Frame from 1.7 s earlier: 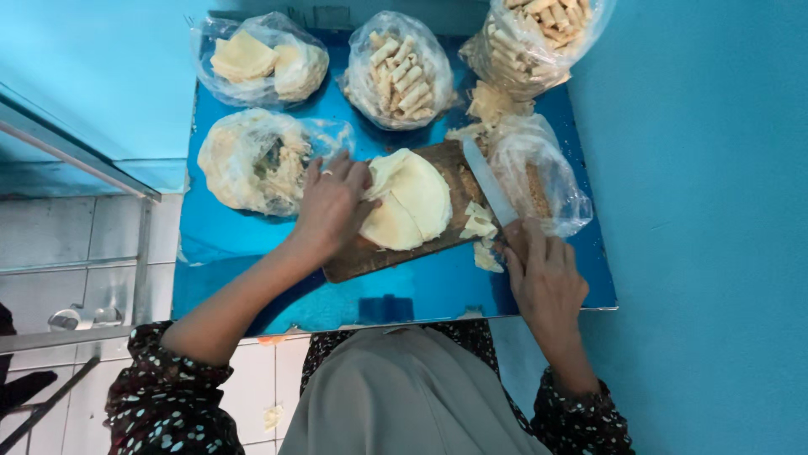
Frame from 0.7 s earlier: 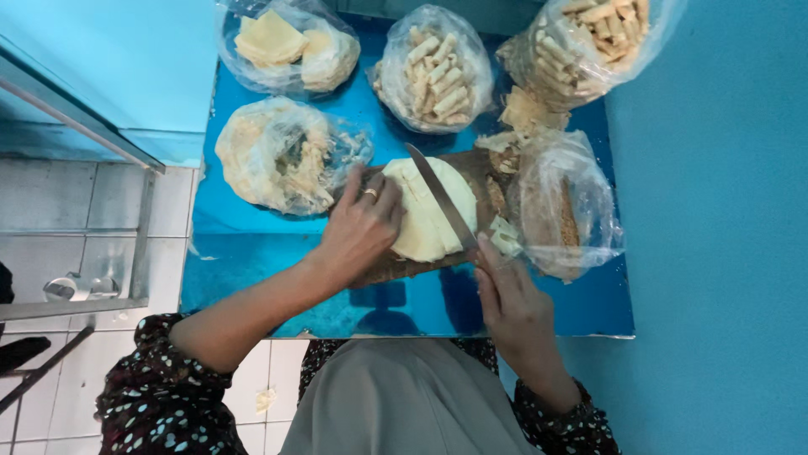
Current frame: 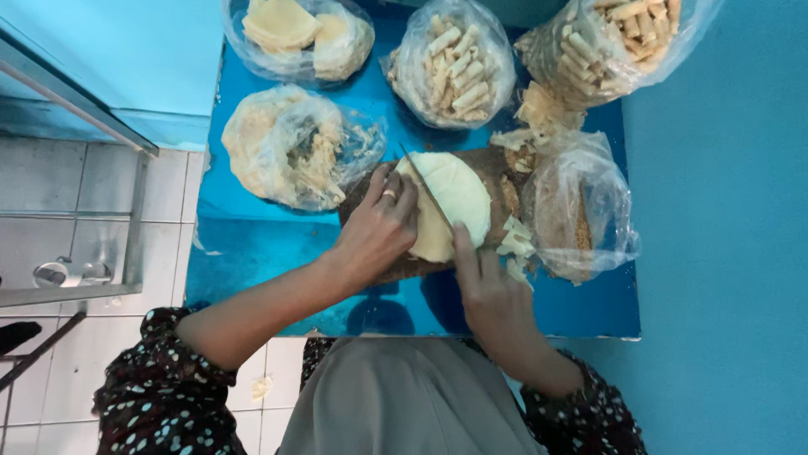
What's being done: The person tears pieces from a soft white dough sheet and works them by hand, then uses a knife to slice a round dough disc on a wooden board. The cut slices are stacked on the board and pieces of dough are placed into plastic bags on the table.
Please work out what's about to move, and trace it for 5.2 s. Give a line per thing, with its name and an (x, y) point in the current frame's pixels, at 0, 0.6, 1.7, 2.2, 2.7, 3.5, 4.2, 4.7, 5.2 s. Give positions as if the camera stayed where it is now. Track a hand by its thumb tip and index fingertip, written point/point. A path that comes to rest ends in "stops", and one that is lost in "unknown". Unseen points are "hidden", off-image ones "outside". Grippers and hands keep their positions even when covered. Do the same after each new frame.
kitchen knife with wooden handle: (443, 216) (474, 234) (474, 290) (655, 288) (615, 276) hidden hidden (618, 315) (618, 315)
stack of pale dough sheets: (422, 224) (419, 220) (412, 220) (412, 215) (412, 214) (385, 166) (347, 136) (356, 142) (329, 146)
stack of pale dough sheets: (461, 196) (461, 196) (461, 196) (461, 196) (461, 196) (461, 196) (453, 203) (527, 248) (440, 359)
left hand: (401, 216)/(402, 190) (405, 203)/(399, 189) (425, 261)/(416, 251) (427, 277)/(419, 248) (411, 264)/(431, 236) (368, 142)/(372, 132) (342, 116)/(347, 99) (345, 125)/(352, 103) (315, 138)/(318, 118)
right hand: (465, 266)/(459, 223) (488, 258)/(495, 224) (491, 350)/(498, 313) (629, 338)/(664, 321) (586, 308)/(615, 282) (509, 293)/(517, 267) (480, 210)/(478, 187) (536, 175)/(526, 152) (432, 204)/(436, 149)

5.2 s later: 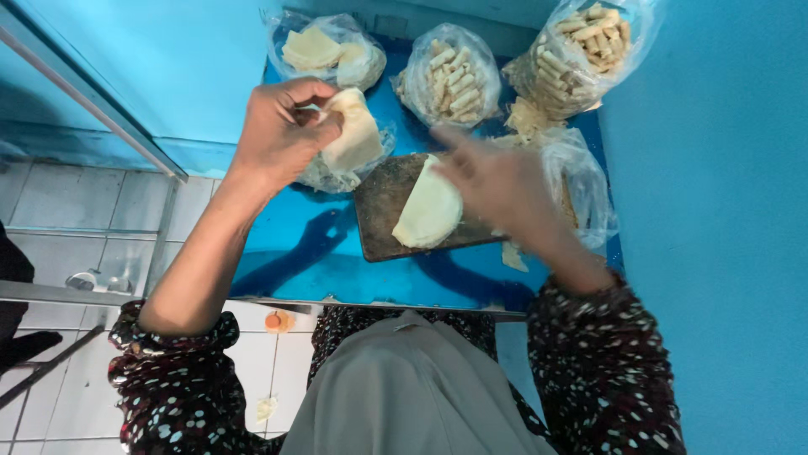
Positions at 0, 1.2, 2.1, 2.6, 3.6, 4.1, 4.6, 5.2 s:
stack of pale dough sheets: (351, 130) (412, 210) (429, 198) (423, 183) (295, 267) (260, 292) (233, 311) (243, 306)
stack of pale dough sheets: (429, 207) (429, 207) (429, 207) (429, 207) (428, 208) (421, 178) (307, 205) (365, 178)
left hand: (341, 123)/(343, 108) (410, 192)/(436, 194) (410, 218)/(404, 195) (391, 199)/(381, 157) (292, 274)/(300, 257) (255, 292)/(262, 276) (228, 311)/(234, 294) (238, 304)/(245, 288)
right hand: (434, 179)/(437, 135) (421, 235)/(411, 179) (439, 177)/(436, 136) (461, 161)/(447, 121) (435, 177)/(456, 159) (441, 171)/(427, 139) (337, 169)/(307, 140) (381, 172)/(351, 131)

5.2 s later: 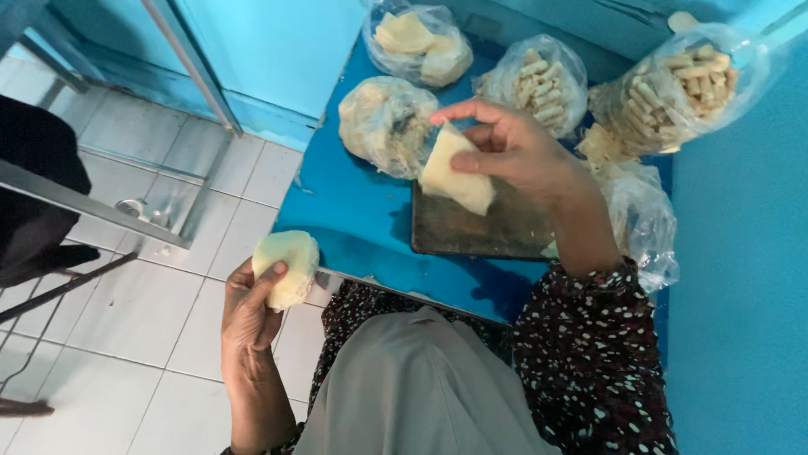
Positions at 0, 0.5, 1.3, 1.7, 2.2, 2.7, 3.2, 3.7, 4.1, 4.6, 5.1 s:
stack of pale dough sheets: (285, 267) (288, 262) (291, 263) (297, 256) (319, 263) (316, 263) (313, 261) (329, 259) (358, 241) (438, 240) (467, 196)
stack of pale dough sheets: (454, 172) (482, 150) (427, 243) (458, 204) (469, 206) (468, 200) (467, 203) (466, 205) (476, 206) (525, 217) (525, 217)
left hand: (282, 264)/(290, 250) (286, 260)/(291, 246) (287, 262)/(293, 248) (296, 255)/(303, 241) (317, 267)/(323, 248) (314, 265)/(319, 247) (311, 263)/(315, 247) (327, 264)/(331, 246) (361, 249)/(367, 235) (431, 259)/(434, 248) (455, 197)/(451, 173)
right hand: (456, 169)/(434, 123) (474, 190)/(467, 142) (472, 221)/(464, 193) (488, 187)/(492, 157) (506, 214)/(502, 206) (460, 213)/(451, 200) (511, 192)/(513, 177) (500, 194)/(511, 195) (504, 186)/(520, 177) (474, 234)/(464, 197) (493, 191)/(509, 158)

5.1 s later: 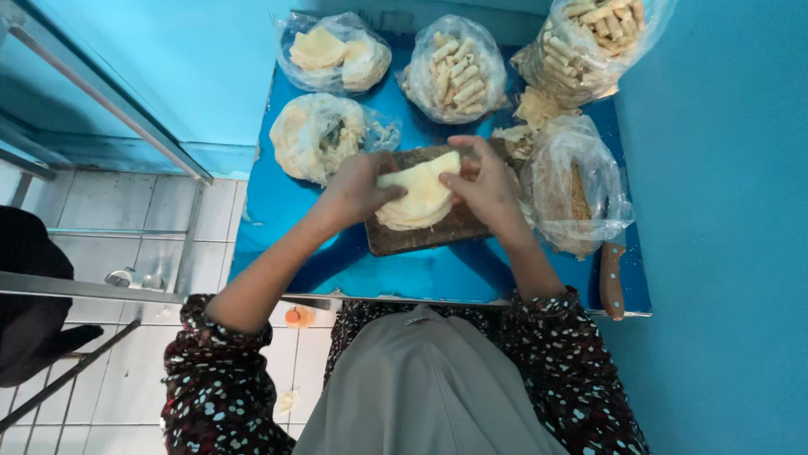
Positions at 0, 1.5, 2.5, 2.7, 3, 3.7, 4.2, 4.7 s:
kitchen knife with wooden handle: (610, 250) (685, 222) (445, 224) (443, 227) (441, 233) (447, 227) stops
stack of pale dough sheets: (418, 187) (411, 196) (402, 204) (401, 206) (403, 211) stops
stack of pale dough sheets: (418, 211) (424, 170) (421, 147) (428, 137) (441, 141) (444, 137) (435, 143) (430, 140)
left hand: (406, 191)/(396, 169) (393, 202)/(390, 170) (403, 175)/(448, 166) (395, 170)/(446, 162) (390, 203)/(448, 179) (385, 231)/(445, 180) (386, 229)/(447, 179) (392, 229)/(447, 177)
right hand: (441, 176)/(449, 140) (641, 278)/(697, 254) (464, 284)/(466, 240) (461, 286)/(461, 244) (464, 292)/(458, 253) (468, 284)/(469, 244) (463, 289)/(464, 248) (466, 286)/(469, 243)

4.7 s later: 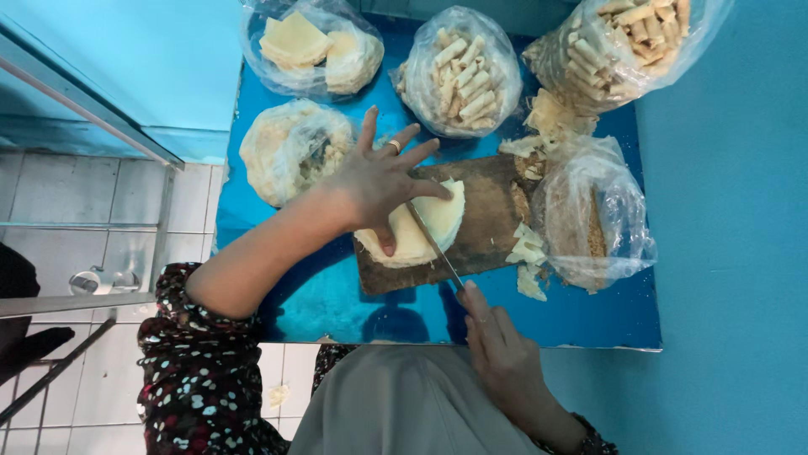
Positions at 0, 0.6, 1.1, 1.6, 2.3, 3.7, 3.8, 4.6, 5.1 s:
kitchen knife with wooden handle: (447, 263) (446, 265) (446, 265) (441, 253) (440, 250) (448, 261) (468, 288) (544, 215) (551, 222)
left hand: (384, 256)/(447, 196) (384, 238)/(448, 212) (387, 238)/(448, 211) (394, 221)/(443, 211) (414, 204)/(448, 208) (396, 230)/(450, 204) (395, 229)/(450, 204) (396, 222)/(406, 172) (405, 237)/(398, 190)
right hand: (468, 324)/(473, 282) (467, 325)/(472, 282) (469, 332)/(475, 290) (453, 302)/(456, 262) (450, 294)/(451, 256) (467, 318)/(464, 283) (490, 353)/(493, 313) (537, 263)/(549, 227) (460, 206)/(462, 155)

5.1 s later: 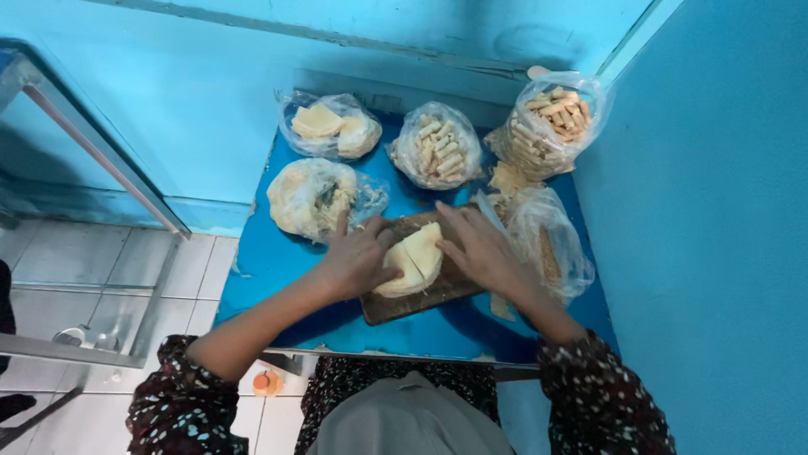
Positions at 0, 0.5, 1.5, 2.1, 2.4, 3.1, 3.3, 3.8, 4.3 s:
stack of pale dough sheets: (398, 270) (398, 280) (316, 105) (318, 125) stops
stack of pale dough sheets: (425, 250) (424, 260) (460, 342) (457, 339) (460, 337) (467, 328) (468, 326) (471, 328) (428, 167)
clear plastic bag of cut dough sheets: (330, 126) (330, 126) (330, 126) (330, 126) (330, 126) (331, 126) (333, 125) (324, 118) (288, 113)
left hand: (396, 275)/(390, 236) (400, 282)/(395, 248) (332, 101)/(315, 48) (344, 137)/(322, 79) (357, 141)/(333, 71) (359, 92)/(330, 83) (318, 73)/(311, 61) (323, 76)/(300, 49) (81, 3)/outside
right hand: (441, 245)/(442, 206) (421, 256)/(411, 218) (462, 351)/(473, 331) (461, 349)/(472, 328) (462, 349)/(471, 329) (468, 338)/(474, 321) (469, 336)/(475, 320) (473, 336)/(478, 319) (422, 164)/(430, 137)

